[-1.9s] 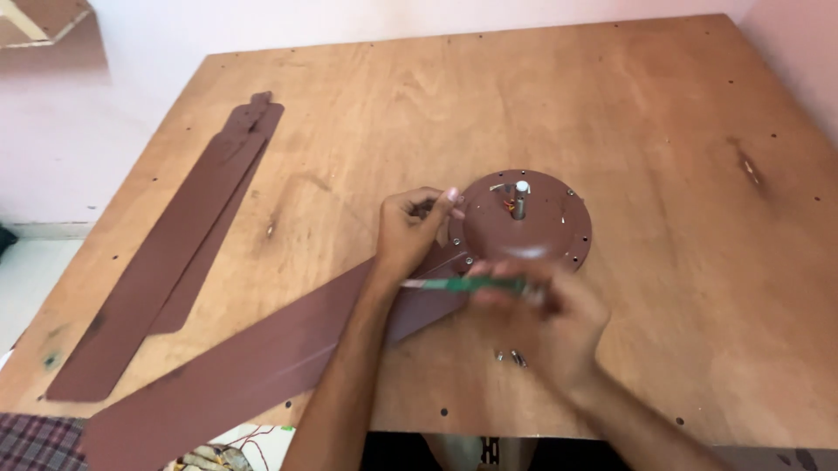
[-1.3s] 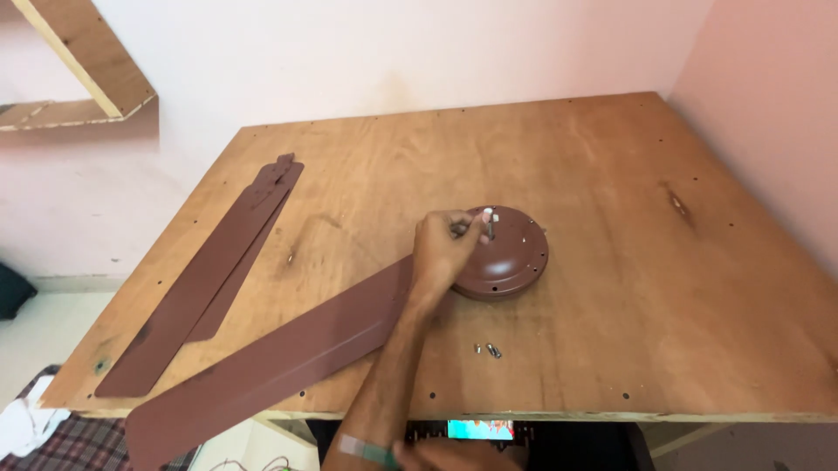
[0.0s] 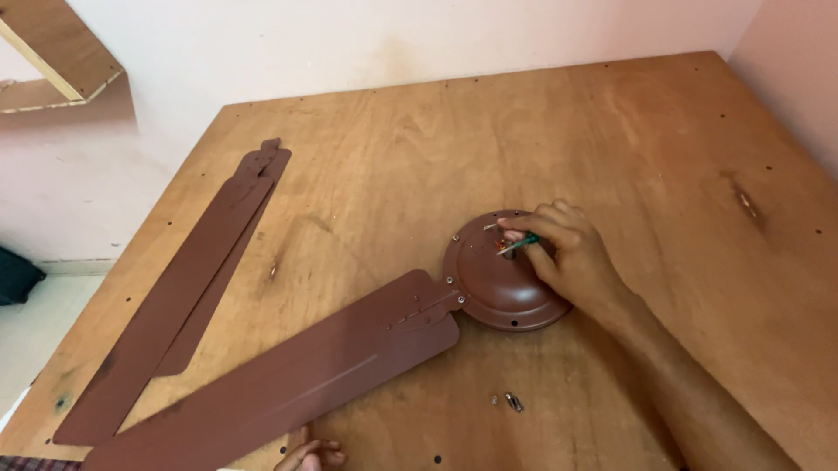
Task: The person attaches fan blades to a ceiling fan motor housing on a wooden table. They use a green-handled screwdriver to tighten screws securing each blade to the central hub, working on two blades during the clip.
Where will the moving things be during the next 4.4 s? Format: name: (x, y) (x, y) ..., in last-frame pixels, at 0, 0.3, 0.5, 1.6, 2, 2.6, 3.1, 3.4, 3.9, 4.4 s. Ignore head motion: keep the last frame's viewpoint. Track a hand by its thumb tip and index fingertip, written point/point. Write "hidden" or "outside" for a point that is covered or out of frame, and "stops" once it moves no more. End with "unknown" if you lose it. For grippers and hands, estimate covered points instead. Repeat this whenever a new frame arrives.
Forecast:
green-handled screwdriver: (520, 243) (529, 236) (531, 235) (527, 239) (530, 244) (525, 250) (533, 263) stops
round brown fan motor housing: (508, 271) (511, 271) (512, 270) (510, 274) (511, 276) (509, 278) (521, 294) stops
brown fan blade: (288, 379) (277, 374) (280, 378) (374, 180) (442, 144) (444, 140) (478, 148) (496, 152) (516, 150) (531, 147)
left hand: (314, 442)/(328, 430) (333, 437)/(335, 429) (361, 433)/(353, 427) (358, 359)/(328, 333) (359, 364)/(329, 338) (373, 364)/(344, 336) stops
right hand: (533, 242)/(507, 220) (542, 239)/(517, 218) (542, 239)/(517, 220) (533, 238)/(519, 223) (530, 242)/(520, 224) (530, 248)/(518, 235) (537, 266)/(528, 252) stops

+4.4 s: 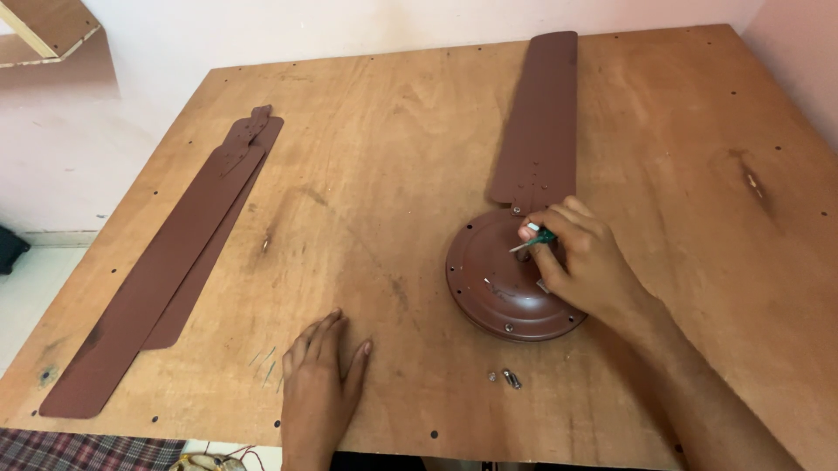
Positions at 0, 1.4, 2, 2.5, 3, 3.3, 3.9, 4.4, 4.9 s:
green-handled screwdriver: (537, 239) (537, 238) (532, 238) (536, 238) (539, 238) (551, 258) (545, 244) (542, 227) (549, 241)
round brown fan motor housing: (517, 273) (519, 271) (516, 270) (518, 274) (516, 271) (520, 279) (521, 267) (530, 260) (529, 273)
brown fan blade: (541, 119) (542, 121) (550, 122) (556, 125) (534, 107) (528, 104) (538, 100) (566, 104) (568, 114)
brown fan blade with dark smudge: (144, 281) (144, 281) (144, 281) (144, 281) (130, 297) (135, 270) (145, 275) (163, 318) (223, 309)
left hand: (366, 346)/(340, 320) (367, 344)/(341, 320) (368, 344)/(341, 318) (356, 331)/(332, 306) (240, 177)/(217, 170) (237, 154)/(203, 143) (244, 165)/(213, 159) (249, 218)/(233, 209) (421, 248)/(410, 214)
right hand: (542, 241)/(528, 228) (521, 237)/(520, 222) (523, 239)/(529, 231) (525, 239)/(527, 231) (519, 232)/(524, 229) (528, 244)/(529, 241) (522, 234)/(525, 232) (524, 217)/(536, 222) (528, 230)/(538, 237)

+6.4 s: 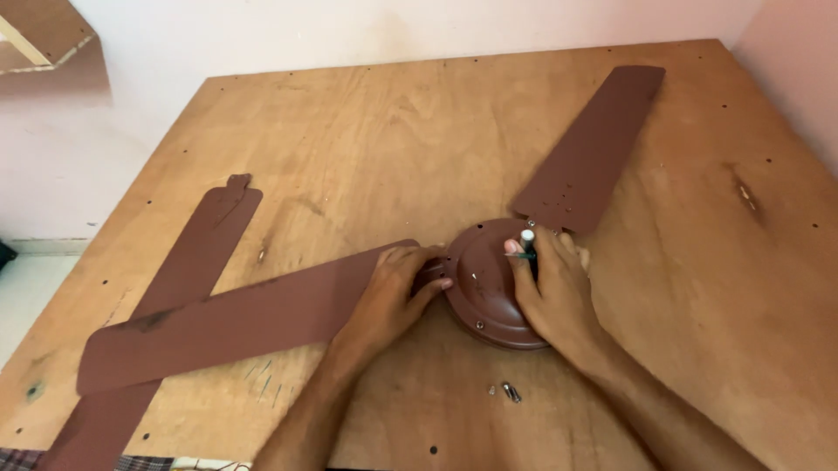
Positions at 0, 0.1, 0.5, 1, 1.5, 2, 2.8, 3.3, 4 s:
green-handled screwdriver: (526, 254) (526, 253) (544, 252) (495, 400) (487, 397) (537, 302) (535, 292) (528, 288) (526, 293)
brown fan blade: (598, 148) (592, 145) (582, 143) (564, 142) stops
small metal screw: (492, 390) (492, 390) (492, 390) (491, 355) (490, 321) (488, 288) (482, 279) stops
left hand: (447, 282)/(439, 248) (448, 284)/(440, 251) (450, 291)/(442, 254) (448, 289)/(440, 254) (448, 288)/(437, 253) (423, 265)/(409, 235) (404, 258)/(391, 250) stops
right hand: (512, 252)/(523, 253) (512, 249)/(525, 253) (514, 246)/(540, 226) (513, 397)/(505, 391) (491, 402)/(499, 385) (499, 290)/(496, 293) (490, 289)/(487, 275) (492, 285)/(484, 271) (497, 286)/(487, 270)

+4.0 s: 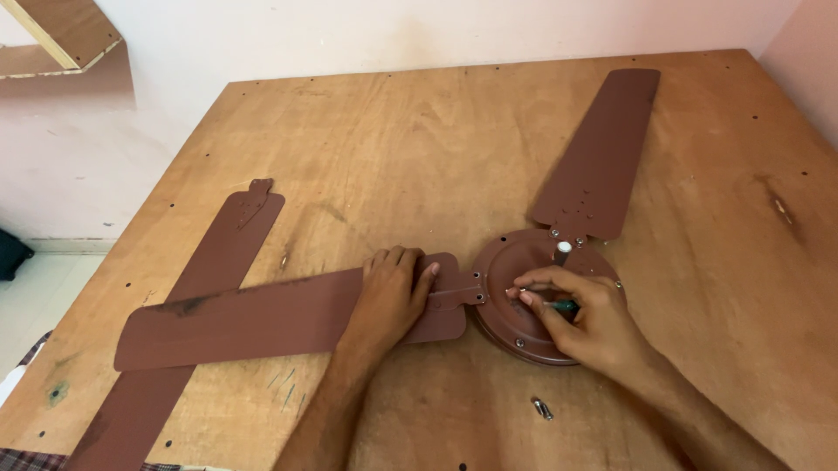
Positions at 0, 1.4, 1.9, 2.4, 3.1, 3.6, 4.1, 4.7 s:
green-handled screwdriver: (560, 306) (488, 297) (469, 293) (470, 295) (470, 296) (470, 296) (470, 293) (465, 284)
right hand: (530, 298)/(518, 282) (490, 288)/(480, 267) (483, 288)/(475, 268) (482, 289)/(479, 272) (482, 291)/(479, 273) (482, 292)/(478, 274) (476, 284)/(479, 274) (473, 284)/(479, 265)

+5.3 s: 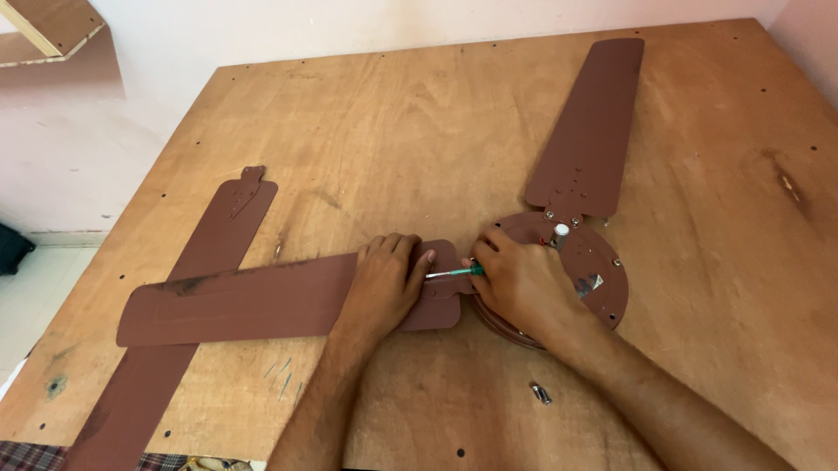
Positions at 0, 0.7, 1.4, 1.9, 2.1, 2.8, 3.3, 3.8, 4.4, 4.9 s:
left hand: (431, 253)/(419, 244) (431, 253)/(419, 243) (433, 253)/(419, 241) (429, 250)/(418, 240) (430, 251)/(417, 237) (445, 355)/(443, 242) (436, 326)/(438, 234) (435, 330)/(439, 237) stops

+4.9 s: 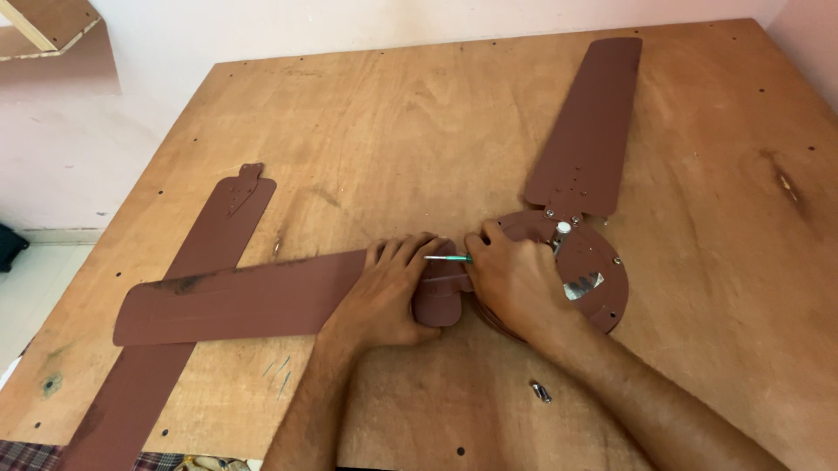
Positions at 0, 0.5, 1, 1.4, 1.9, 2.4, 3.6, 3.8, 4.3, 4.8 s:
green-handled screwdriver: (454, 258) (459, 263) (464, 249) (479, 239) (477, 214) (478, 221) stops
left hand: (434, 330)/(442, 239) (436, 328)/(440, 237) (432, 256)/(412, 207) (437, 257)/(439, 245) (472, 255)/(470, 247) (468, 256)/(468, 249) (470, 259)/(473, 248) stops
right hand: (468, 269)/(482, 253) (479, 268)/(481, 258) (471, 259)/(483, 232) (475, 245)/(474, 220) (477, 213)/(469, 185) (472, 217)/(479, 199) (462, 225)/(492, 212) (458, 226)/(488, 213) (474, 221)/(463, 207) (466, 225)/(473, 203)

